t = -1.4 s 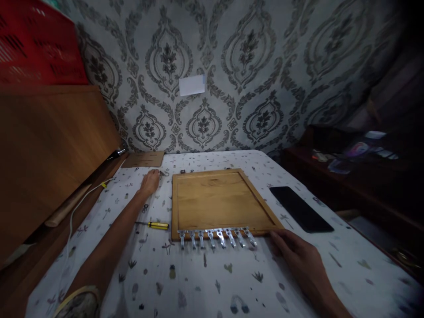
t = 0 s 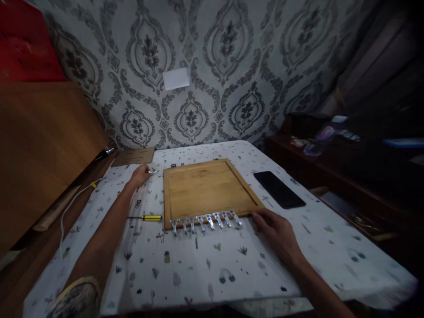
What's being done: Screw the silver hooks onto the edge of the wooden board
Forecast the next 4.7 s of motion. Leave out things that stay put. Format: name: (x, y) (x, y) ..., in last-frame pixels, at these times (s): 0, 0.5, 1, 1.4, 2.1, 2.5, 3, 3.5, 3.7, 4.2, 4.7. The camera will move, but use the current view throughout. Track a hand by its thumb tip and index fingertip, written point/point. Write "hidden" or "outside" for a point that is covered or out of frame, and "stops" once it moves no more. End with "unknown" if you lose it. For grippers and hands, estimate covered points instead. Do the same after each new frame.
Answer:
silver metal hook: (152, 171) (176, 183) (241, 229) (252, 227) (253, 222) (247, 218) stops
left hand: (154, 171)/(151, 167) (173, 183)/(168, 184) (244, 230)/(236, 226) (251, 219)/(244, 218) (232, 206)/(239, 209) (228, 212)/(239, 215) (226, 213)/(240, 216) (229, 215)/(239, 219) stops
right hand: (251, 211)/(251, 218) (253, 214)/(251, 217) (254, 244)/(249, 244) (257, 236)/(258, 235) (249, 224)/(251, 228) (245, 222)/(248, 227) (247, 223)/(250, 228) stops

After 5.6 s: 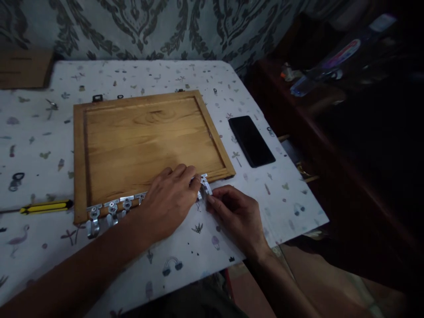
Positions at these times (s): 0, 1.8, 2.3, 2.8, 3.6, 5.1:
yellow-handled screwdriver: (28, 209) (28, 209) (23, 211) hidden (270, 169) (257, 179)
left hand: (188, 188)/(195, 185) (198, 192)/(196, 196) unknown
right hand: (207, 195)/(209, 199) (105, 231)/(103, 235) (60, 206)/(51, 212) unknown

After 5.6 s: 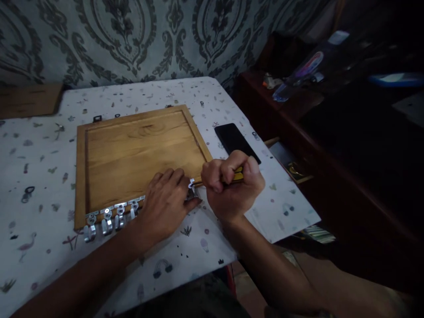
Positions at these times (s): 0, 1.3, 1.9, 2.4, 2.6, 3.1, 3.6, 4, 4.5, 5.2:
yellow-handled screwdriver: (225, 178) (205, 178) (207, 200) (195, 205) (189, 214) (205, 213) (208, 207) (213, 206) stops
left hand: (197, 197)/(187, 190) (195, 197)/(189, 186) (172, 186)/(166, 178) unknown
right hand: (250, 149)/(229, 180) (235, 151)/(230, 183) (232, 154)/(215, 179) (218, 158)/(209, 185) (212, 162)/(204, 190) (223, 157)/(212, 187) (231, 155)/(216, 184) (227, 154)/(213, 183) (232, 151)/(215, 182) (236, 153)/(217, 179)

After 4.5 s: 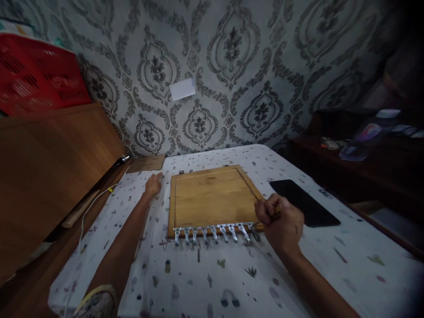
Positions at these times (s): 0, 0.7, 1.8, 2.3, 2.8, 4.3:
left hand: (164, 180)/(161, 176) (164, 180)/(161, 175) (188, 190)/(187, 187) (247, 223)/(245, 221) (250, 227)/(251, 226) (249, 227)/(254, 231)
right hand: (277, 194)/(272, 216) (280, 196)/(273, 215) (286, 198)/(276, 215) stops

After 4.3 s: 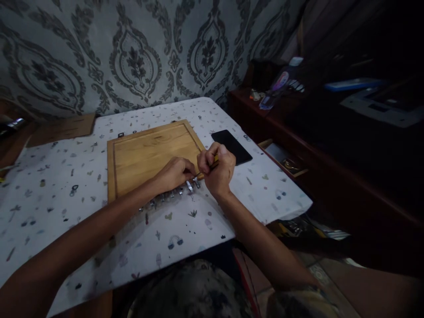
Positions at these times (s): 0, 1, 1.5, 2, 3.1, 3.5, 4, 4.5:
right hand: (219, 142)/(211, 164) (221, 141)/(212, 163) (220, 143)/(211, 164) (221, 141)/(211, 163) (213, 142)/(209, 164) (210, 141)/(209, 164) (217, 140)/(211, 163) (219, 140)/(211, 162)

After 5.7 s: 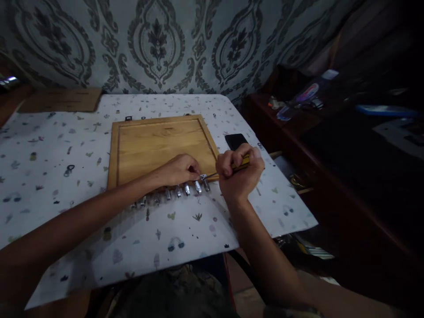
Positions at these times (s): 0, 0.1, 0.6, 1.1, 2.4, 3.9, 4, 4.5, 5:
left hand: (197, 178)/(199, 180) (198, 179)/(200, 180) (199, 179)/(199, 181) (201, 179)/(200, 180) (202, 193)/(200, 193) (201, 183)/(196, 184) stops
right hand: (252, 141)/(239, 165) (252, 141)/(239, 165) (253, 141)/(239, 165) (253, 142)/(238, 165) (255, 141)/(238, 165) (259, 140)/(239, 165) (261, 140)/(241, 165) (266, 137)/(244, 162) (255, 134)/(240, 158)

